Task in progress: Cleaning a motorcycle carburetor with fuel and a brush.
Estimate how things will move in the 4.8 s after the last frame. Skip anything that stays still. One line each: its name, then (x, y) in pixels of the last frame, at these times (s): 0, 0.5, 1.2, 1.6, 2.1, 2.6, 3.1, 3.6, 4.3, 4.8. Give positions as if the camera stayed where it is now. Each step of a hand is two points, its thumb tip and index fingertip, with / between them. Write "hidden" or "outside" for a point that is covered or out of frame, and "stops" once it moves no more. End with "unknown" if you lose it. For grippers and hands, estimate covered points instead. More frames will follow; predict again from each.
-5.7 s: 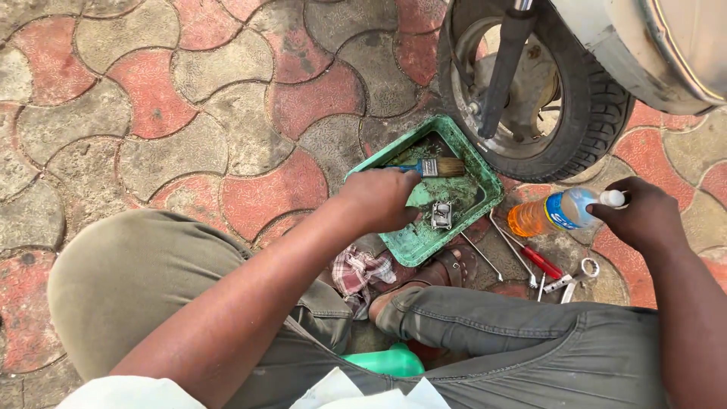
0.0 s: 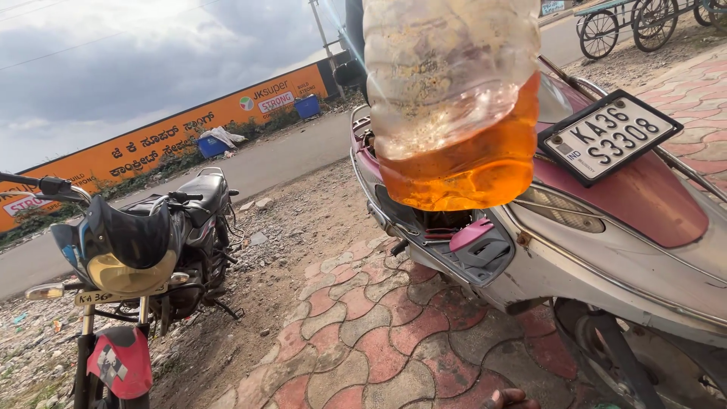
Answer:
plastic fuel bottle with blue label: hidden hidden (673, 380) outside outside outside outside outside outside outside
carburetor body with wire: hidden hidden outside outside outside outside outside outside (484, 404) outside

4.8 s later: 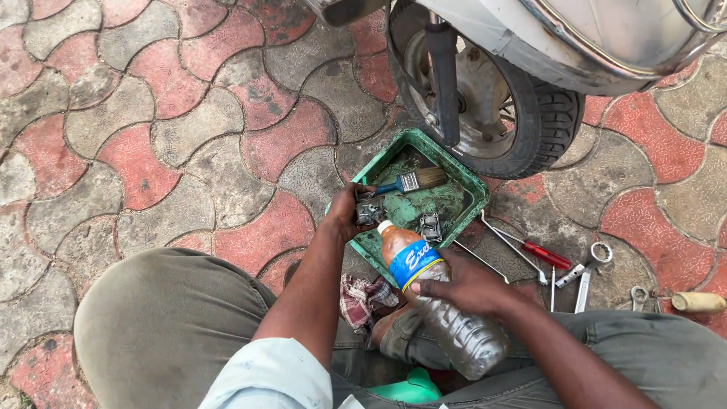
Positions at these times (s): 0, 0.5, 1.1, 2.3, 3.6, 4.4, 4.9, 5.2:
plastic fuel bottle with blue label: (437, 298) (444, 296) (444, 298) (451, 302) (454, 289) (447, 294) (448, 285) (449, 283)
left hand: (359, 182)/(378, 190) (369, 189)/(370, 180) (369, 188)/(356, 175) (382, 198)/(378, 195) (380, 191)/(380, 194) (390, 187)/(384, 195) (392, 198)/(381, 189) (374, 177)/(380, 186)
right hand: (414, 286)/(430, 257) (417, 282)/(430, 256) (419, 285)/(429, 258) (422, 285)/(437, 260) (426, 282)/(445, 253) (425, 288)/(443, 254) (428, 281)/(442, 250) (427, 278)/(446, 247)

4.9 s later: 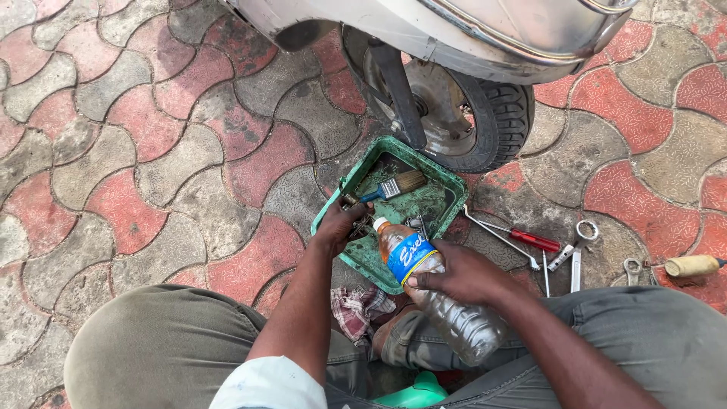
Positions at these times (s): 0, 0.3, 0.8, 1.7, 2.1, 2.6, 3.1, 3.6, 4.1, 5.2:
plastic fuel bottle with blue label: (435, 287) (437, 285) (437, 284) (441, 285) (438, 289) (439, 299) (439, 292) (510, 201) (454, 193) (445, 184)
left hand: (373, 209)/(363, 200) (353, 190)/(360, 197) (363, 213)/(357, 201) (348, 188)/(359, 195) (345, 189)/(364, 205) (342, 190)/(361, 207) (349, 190)/(359, 207) (371, 191)/(366, 191) (362, 191)/(350, 190) (345, 179)/(350, 191)
right hand: (413, 286)/(427, 253) (412, 284)/(429, 250) (413, 284)/(428, 250) (418, 282)/(440, 243) (415, 288)/(425, 251) (413, 295)/(423, 255) (419, 292)/(434, 250) (508, 226)/(523, 172) (454, 205)/(491, 172) (409, 200)/(402, 181)

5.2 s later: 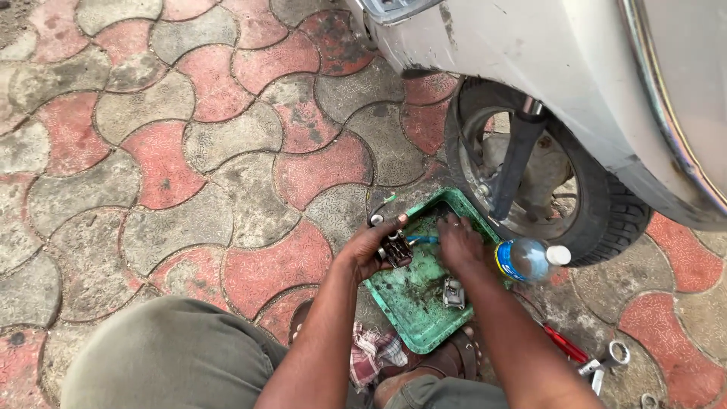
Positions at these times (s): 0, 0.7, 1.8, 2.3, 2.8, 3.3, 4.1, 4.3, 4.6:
carburetor body with wire: (393, 249) (393, 246) (375, 246) (376, 244) (371, 252) (369, 246) (374, 251) (368, 253) (373, 249)
blue-handled paintbrush: (427, 239) (432, 263) (413, 275) (412, 267) (415, 272) (434, 270) (416, 278) (415, 274) (432, 264)
left hand: (401, 216)/(396, 225) (400, 211)/(397, 219) (379, 207)/(380, 217) (370, 220)/(375, 228) (363, 225)/(375, 233) (361, 219)/(368, 230) (378, 215)/(383, 230) (367, 222)/(374, 233) (377, 223)/(379, 232)
right hand: (443, 248)/(441, 226) (414, 248)/(422, 249) (391, 254)/(393, 241) (400, 256)/(401, 242) (400, 258)/(400, 243) (401, 261)/(401, 248) (407, 273)/(396, 250) (409, 255)/(410, 241) (412, 249)/(415, 234)

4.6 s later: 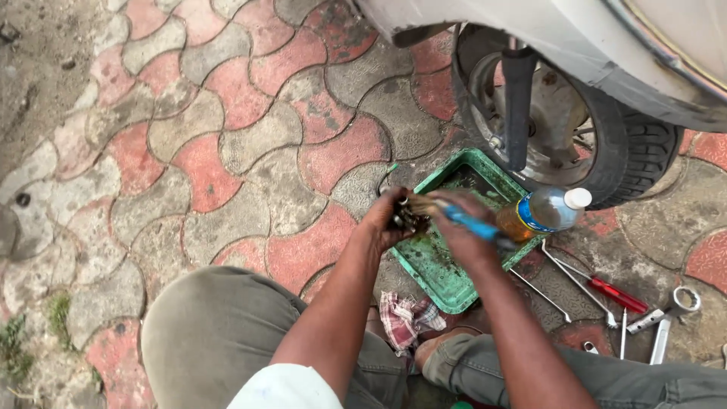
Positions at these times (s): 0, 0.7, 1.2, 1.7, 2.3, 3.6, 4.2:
blue-handled paintbrush: (454, 215) (429, 223) (428, 215) (451, 214) (439, 218) (483, 225) (472, 211)
left hand: (407, 189)/(411, 198) (412, 180)/(414, 189) (408, 185)/(410, 195) (403, 181)/(411, 195) (391, 185)/(411, 197) (388, 182)/(394, 190) (412, 192)/(410, 187)
right hand: (441, 208)/(442, 192) (427, 214)/(422, 202) (435, 218)/(434, 203) (433, 217)/(432, 205) (425, 216)/(423, 206) (455, 230)/(454, 221) (445, 208)/(446, 214)

